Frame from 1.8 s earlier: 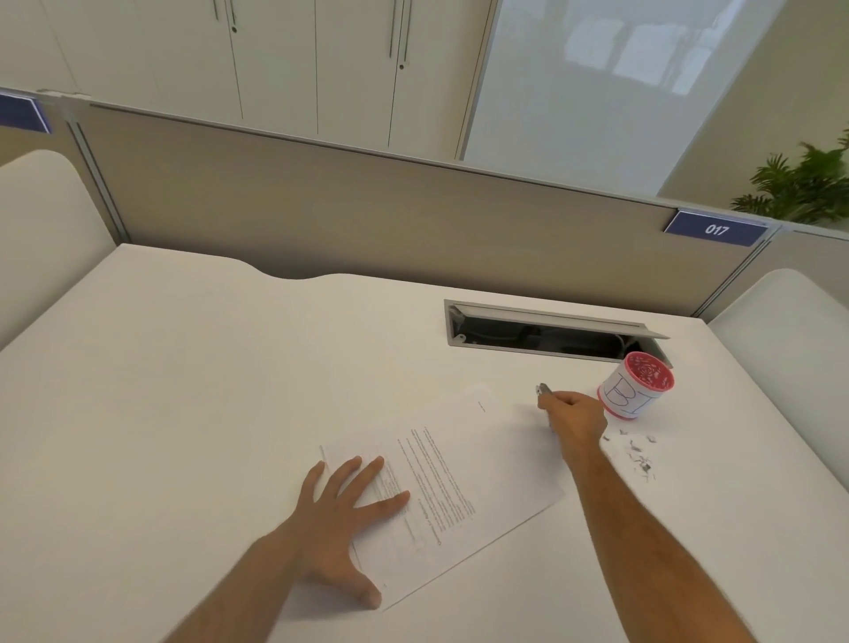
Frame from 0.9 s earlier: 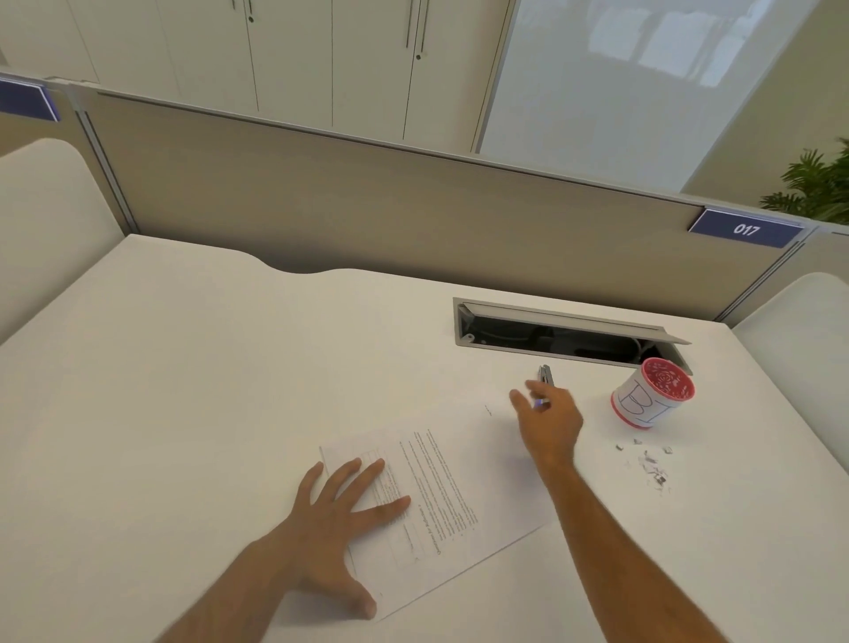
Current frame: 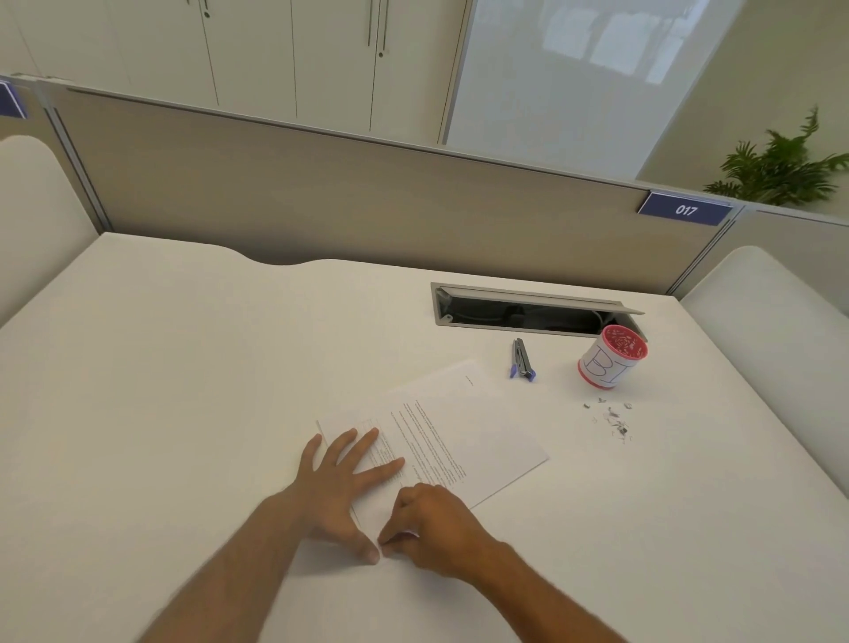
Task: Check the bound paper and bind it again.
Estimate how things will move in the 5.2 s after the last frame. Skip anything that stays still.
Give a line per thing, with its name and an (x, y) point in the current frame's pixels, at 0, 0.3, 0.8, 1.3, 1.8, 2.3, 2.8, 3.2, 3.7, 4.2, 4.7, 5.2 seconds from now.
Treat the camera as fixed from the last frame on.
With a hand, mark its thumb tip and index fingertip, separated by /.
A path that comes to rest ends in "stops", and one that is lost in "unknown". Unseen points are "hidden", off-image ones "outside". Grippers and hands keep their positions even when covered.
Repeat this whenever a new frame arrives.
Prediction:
printed white paper sheets: (431, 445) (431, 445) (431, 445) (431, 445) (431, 445) (431, 445) (431, 445) (434, 450) (437, 453) (444, 445) (457, 410) (458, 419)
left hand: (380, 557)/(402, 456) (380, 558)/(402, 456) (379, 556)/(401, 456) (377, 559)/(403, 457) (378, 558)/(404, 457) (378, 560)/(403, 457) (378, 560)/(403, 457) (377, 559)/(401, 456) (378, 560)/(402, 455) (389, 558)/(375, 421) (364, 433)/(370, 418) (367, 439)/(370, 416)
right hand: (382, 538)/(373, 530) (383, 541)/(376, 537) (395, 537)/(387, 535) (571, 470)/(562, 473) (567, 489)/(553, 492) (578, 497)/(551, 489) (523, 465)/(542, 446) (512, 458)/(501, 454) (518, 413)/(521, 408) (523, 431)/(521, 422) (532, 434)/(536, 416) (513, 439)/(523, 420)

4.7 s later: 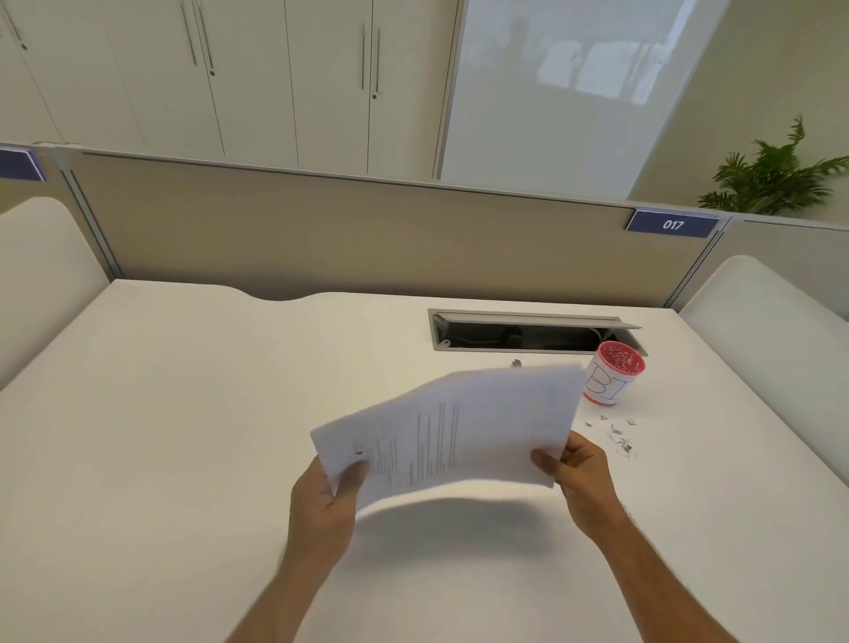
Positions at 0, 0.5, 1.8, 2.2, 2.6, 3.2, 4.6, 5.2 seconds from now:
silver and blue stapler: (517, 363) (517, 363) (517, 363) (517, 363) (517, 363) (518, 366) (467, 417) (407, 478)
printed white paper sheets: (454, 435) (455, 445) (484, 482) (463, 489) (432, 482) (432, 470) (460, 537) (470, 569)
left hand: (360, 463)/(365, 447) (364, 469)/(365, 446) (378, 396)/(383, 397) (380, 393)/(389, 401) (364, 399)/(370, 409) (366, 397)/(372, 405) (391, 429)/(397, 443) (399, 450)/(402, 468)
right hand: (529, 456)/(532, 438) (509, 461)/(520, 442) (515, 378)/(511, 372) (512, 397)/(507, 393) (524, 391)/(535, 396) (510, 389)/(533, 398) (436, 421)/(436, 380) (392, 462)/(398, 416)

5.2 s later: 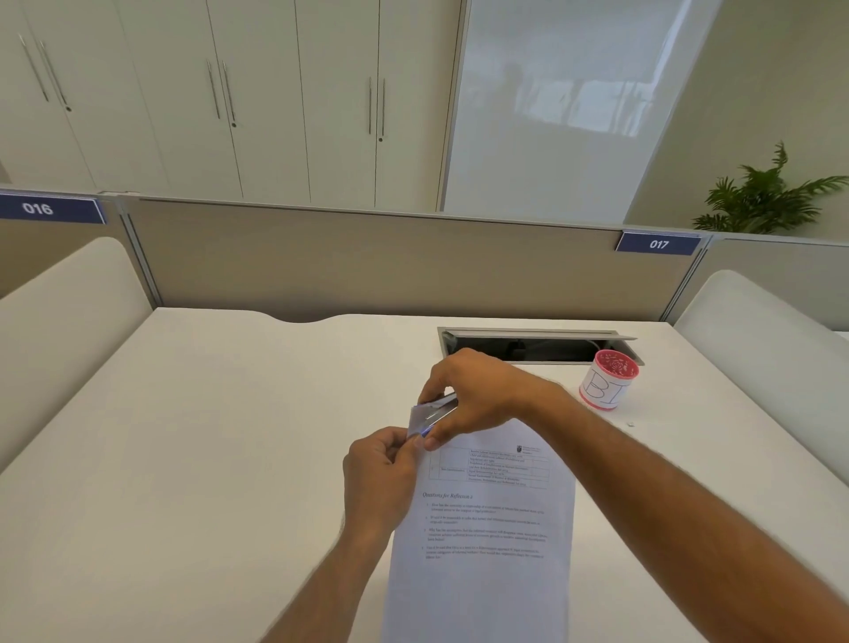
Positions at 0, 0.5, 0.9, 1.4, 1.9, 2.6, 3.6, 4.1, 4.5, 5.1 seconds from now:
silver and blue stapler: (435, 414) (429, 421) (430, 425) (424, 423) (433, 423) (529, 346) (519, 370) (522, 379) stops
printed white paper sheets: (484, 530) (484, 532) (487, 535) (485, 535) (482, 531) (462, 488) (450, 438) (451, 441) (448, 444) (430, 423)
left hand: (420, 434)/(423, 449) (418, 433)/(424, 447) (420, 434)/(423, 450) (420, 432)/(424, 448) (417, 433)/(423, 446) (399, 411)/(408, 419) (391, 383)/(399, 385) (389, 382)/(396, 384) (381, 381)/(389, 386) (379, 426)/(380, 415)
right hand: (416, 440)/(418, 406) (413, 444)/(416, 417) (415, 445)/(418, 420) (410, 440)/(414, 422) (413, 443)/(414, 414) (519, 326)/(518, 330) (512, 372)/(531, 372) (507, 402)/(480, 419) (495, 472)/(487, 462) (474, 424)/(473, 418)

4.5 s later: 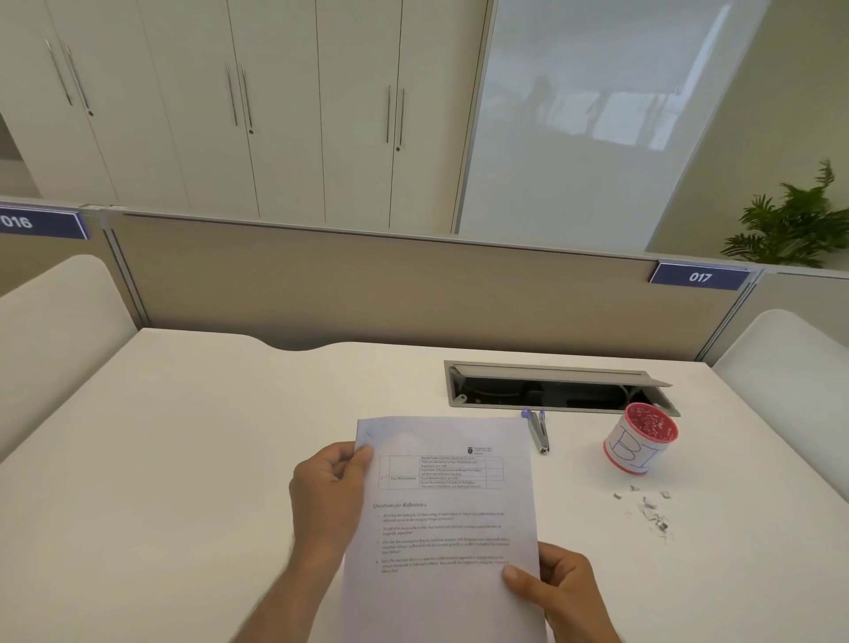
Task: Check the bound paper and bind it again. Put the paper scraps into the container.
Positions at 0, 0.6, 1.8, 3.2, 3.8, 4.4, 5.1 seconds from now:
printed white paper sheets: (443, 537) (425, 498) (387, 410) (376, 410) stops
small paper scraps: (650, 510) (650, 510) (650, 510) (650, 510) (650, 510) (644, 519) (627, 524)
left hand: (366, 450)/(374, 459) (361, 503)/(364, 489) (342, 401)/(330, 400) outside/(597, 594) (665, 591)/(626, 520) (675, 554)/(633, 479) (646, 534)/(624, 502)
right hand: (500, 594)/(492, 560) (478, 503)/(477, 495) (417, 398)/(437, 402) outside/(710, 620) (630, 554)/(668, 531) (632, 525)/(641, 480) (652, 532)/(629, 515)

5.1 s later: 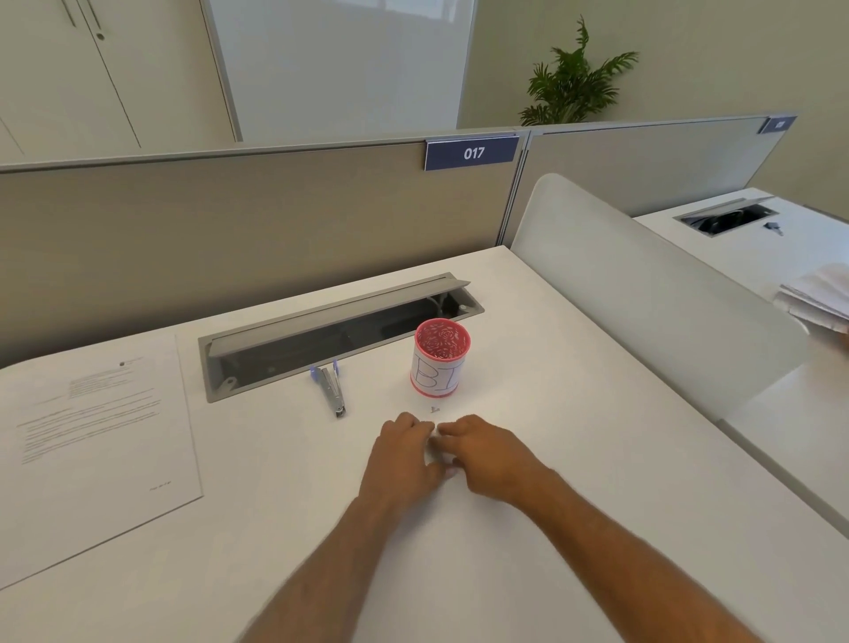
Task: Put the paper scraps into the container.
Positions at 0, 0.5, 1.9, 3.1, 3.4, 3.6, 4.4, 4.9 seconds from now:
small paper scraps: (444, 452) (447, 442) (461, 445) hidden hidden hidden (450, 451) (450, 451)
left hand: (455, 464)/(433, 435) (475, 470)/(448, 442) (445, 438)/(449, 444) (454, 348)/(448, 329) (451, 349)/(451, 333) (446, 333)/(443, 317) (430, 426)/(436, 418) (422, 427)/(425, 431)
right hand: (461, 459)/(438, 450) (466, 434)/(450, 435) (456, 327)/(454, 319) (470, 465)/(460, 467) (461, 466)/(457, 468) (460, 463)/(455, 466) (450, 322)/(439, 320) (435, 323)/(429, 320)

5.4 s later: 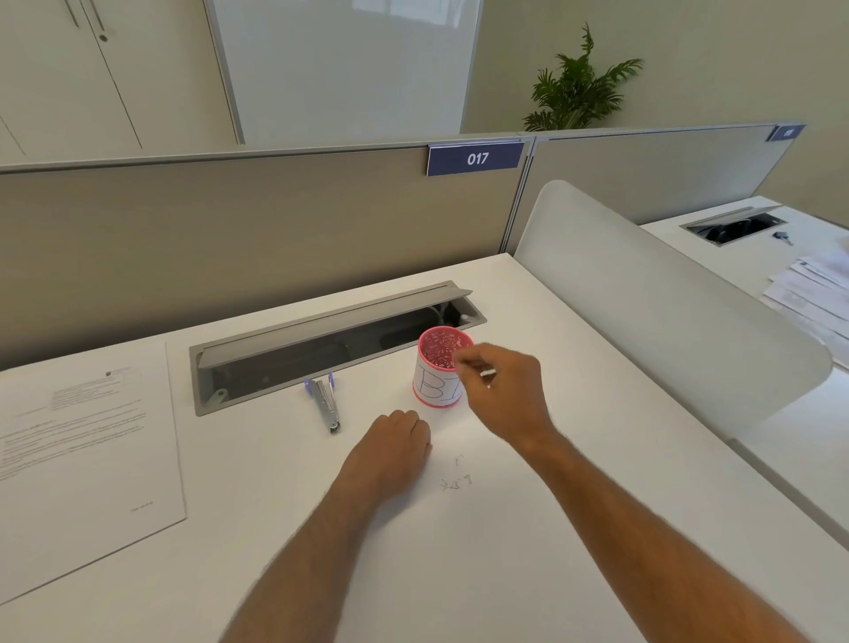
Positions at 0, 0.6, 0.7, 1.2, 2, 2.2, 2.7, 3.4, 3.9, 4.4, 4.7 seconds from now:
small paper scraps: (456, 481) (456, 481) (456, 481) (456, 481) (456, 481) (456, 481) (432, 482) hidden hidden hidden hidden
left hand: (426, 443)/(414, 454) (445, 338)/(442, 333) (448, 335)/(447, 326) (448, 344)/(446, 336) (418, 484)/(420, 462) (431, 498)/(430, 468) (442, 494)/(433, 487) (445, 483)/(444, 470) (430, 478)/(434, 484) (436, 477)/(428, 483) (437, 474)/(433, 471)
right hand: (460, 367)/(455, 355) (455, 508)/(453, 454) (456, 514)/(457, 456) (441, 526)/(442, 463) (450, 503)/(440, 466) (444, 490)/(435, 468) (446, 487)/(445, 486) (454, 332)/(456, 331) (445, 345)/(444, 329) (457, 420)/(455, 413) (446, 490)/(449, 464)

